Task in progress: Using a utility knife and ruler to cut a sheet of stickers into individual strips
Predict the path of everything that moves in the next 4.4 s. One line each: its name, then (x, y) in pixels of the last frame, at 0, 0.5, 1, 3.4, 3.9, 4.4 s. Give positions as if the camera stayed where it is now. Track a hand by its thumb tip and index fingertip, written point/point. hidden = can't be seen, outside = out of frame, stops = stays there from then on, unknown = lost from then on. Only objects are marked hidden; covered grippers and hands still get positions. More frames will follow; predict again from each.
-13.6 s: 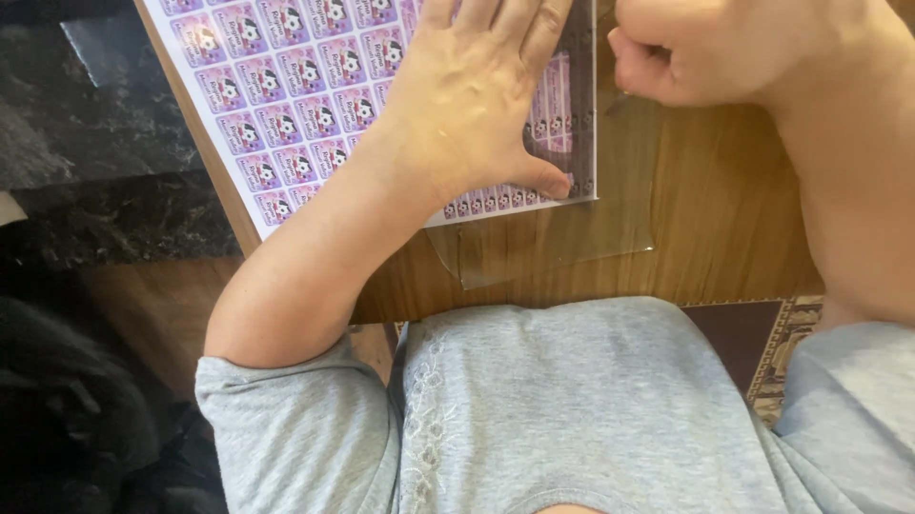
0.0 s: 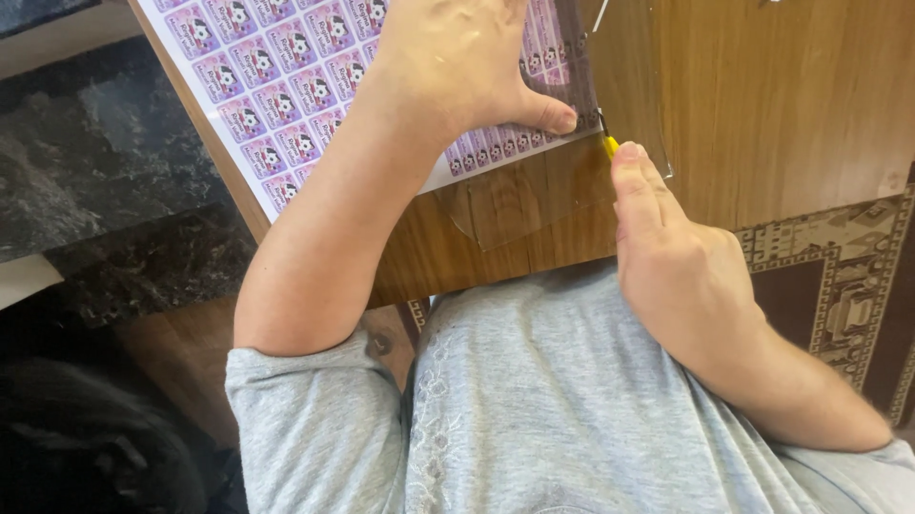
yellow utility knife: (610, 146) (619, 171) outside hidden hidden hidden
right hand: (630, 214)/(626, 158) (640, 229)/(637, 182) (721, 45)/outside outside unknown

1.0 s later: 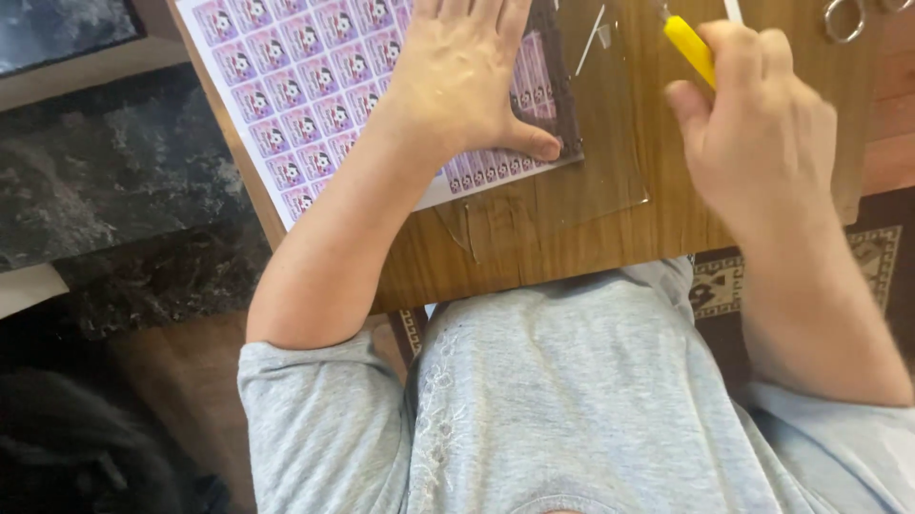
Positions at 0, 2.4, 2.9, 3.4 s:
right hand: (683, 87)/(711, 47) outside unknown

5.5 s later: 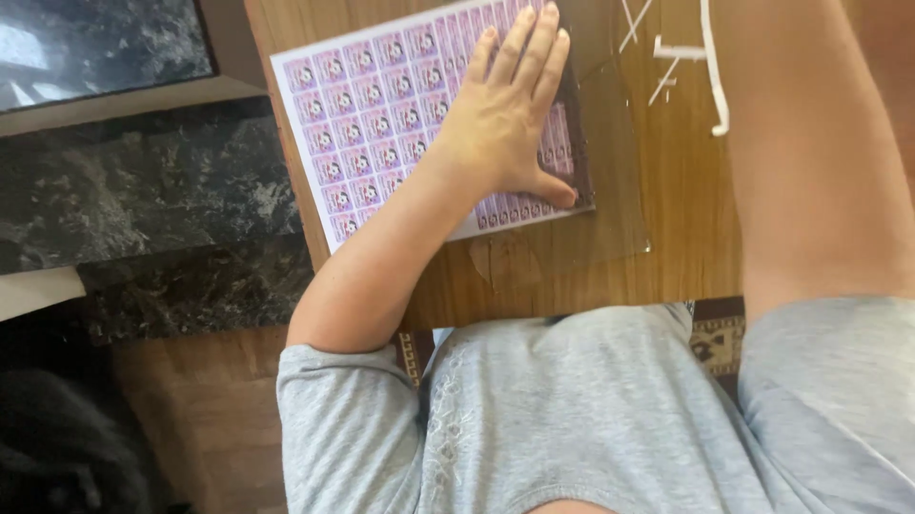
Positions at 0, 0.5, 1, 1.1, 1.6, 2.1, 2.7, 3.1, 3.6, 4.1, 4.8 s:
yellow utility knife: hidden hidden outside outside (688, 35) (590, 250) (588, 260) stops
dark transparent triangular ruler: (575, 114) (571, 106) (573, 108) (572, 107) (573, 107) (558, 100) (560, 108) stops
left hand: (577, 205)/(565, 35) (574, 206)/(565, 36) (576, 205)/(563, 39) (576, 205)/(563, 39) (574, 206)/(563, 38) (563, 207)/(548, 22) (545, 216)/(546, 41) (554, 214)/(545, 42) (553, 203)/(553, 45) stops

